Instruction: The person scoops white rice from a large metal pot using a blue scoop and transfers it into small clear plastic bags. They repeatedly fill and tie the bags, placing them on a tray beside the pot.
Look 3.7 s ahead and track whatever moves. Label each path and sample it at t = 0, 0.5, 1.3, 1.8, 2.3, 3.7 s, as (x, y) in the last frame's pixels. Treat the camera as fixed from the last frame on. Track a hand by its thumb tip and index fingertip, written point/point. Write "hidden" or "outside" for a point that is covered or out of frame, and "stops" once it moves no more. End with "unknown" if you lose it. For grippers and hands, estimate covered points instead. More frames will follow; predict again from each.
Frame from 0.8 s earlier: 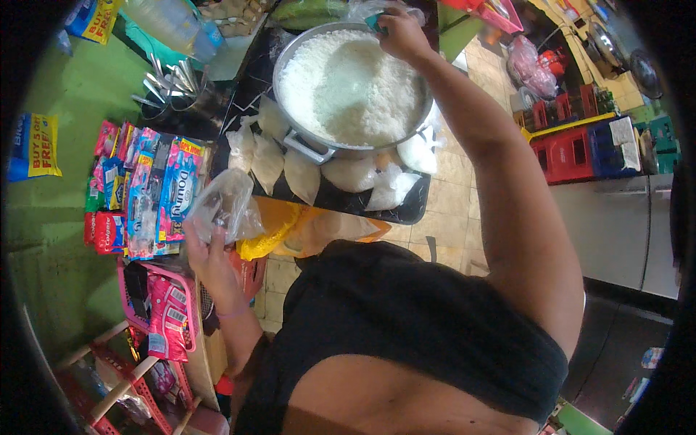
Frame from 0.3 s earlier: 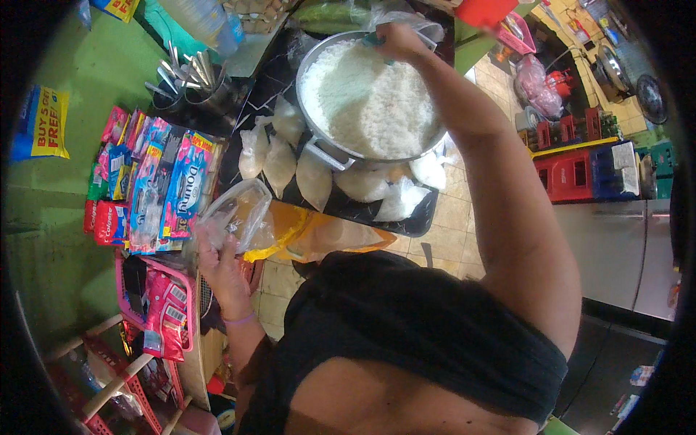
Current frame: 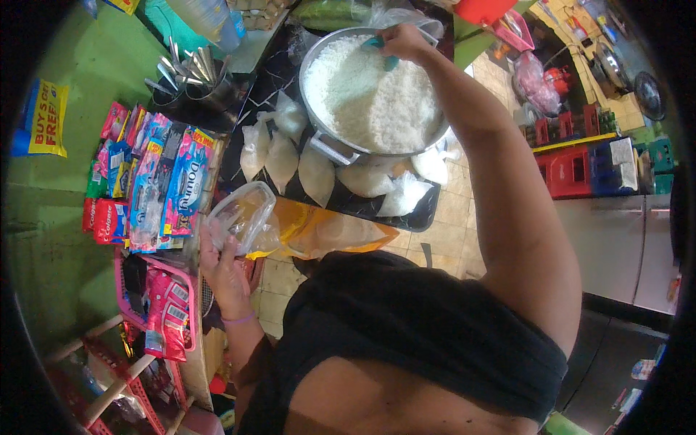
blue plastic scoop: (380, 51) (366, 71) (369, 129) (369, 83) (363, 100) (369, 129)
clear plastic bag: (244, 220) (249, 220) (258, 215) (254, 222) (256, 221) (272, 228)
left hand: (232, 239)/(207, 222) (236, 237)/(213, 219) (245, 233)/(220, 210) (243, 239)/(220, 217) (245, 236)/(222, 214) (267, 246)/(243, 214)
right hand: (383, 51)/(383, 44) (373, 72)/(379, 67) (383, 125)/(385, 118) (379, 77)/(387, 69) (382, 101)/(384, 95) (383, 124)/(377, 115)

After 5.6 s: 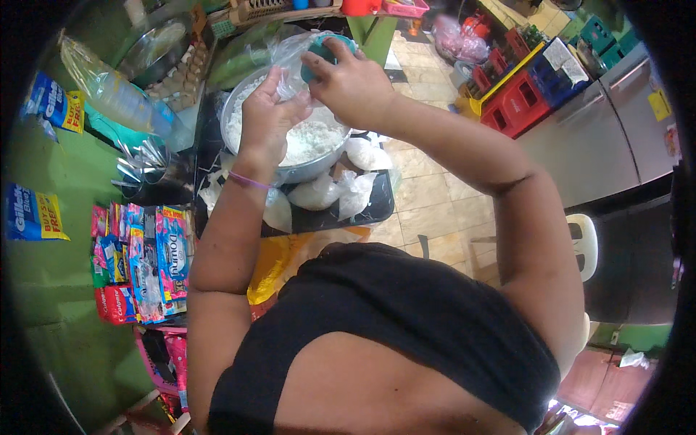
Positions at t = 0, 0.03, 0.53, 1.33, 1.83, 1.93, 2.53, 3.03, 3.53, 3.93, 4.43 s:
blue plastic scoop: (326, 54) (326, 51) (318, 51) (295, 43) (304, 104) (294, 113) (285, 140) (280, 130) (214, 60) (224, 84) hidden
clear plastic bag: (291, 65) (291, 63) (287, 68) (272, 114) (215, 141) (207, 156) (186, 201) (200, 161) (237, 131) (229, 151) (215, 180)
left hand: (306, 92)/(279, 70) (307, 91)/(282, 68) (306, 97)/(283, 72) (246, 87)/(225, 71) (177, 142)/(167, 120) (164, 163)/(158, 140) (148, 214)/(140, 195) (160, 172)/(153, 150) (202, 134)/(189, 113) (198, 148)/(185, 126) (185, 181)/(167, 156)
right hand: (330, 94)/(320, 90) (330, 94)/(321, 89) (326, 91)/(314, 85) (326, 24)/(323, 17) (307, 99)/(306, 87) (296, 112)/(293, 100) (292, 138)/(284, 133) (292, 115)/(291, 110) (252, 86)/(256, 70) (251, 85)/(260, 75) (278, 163)/(238, 115)

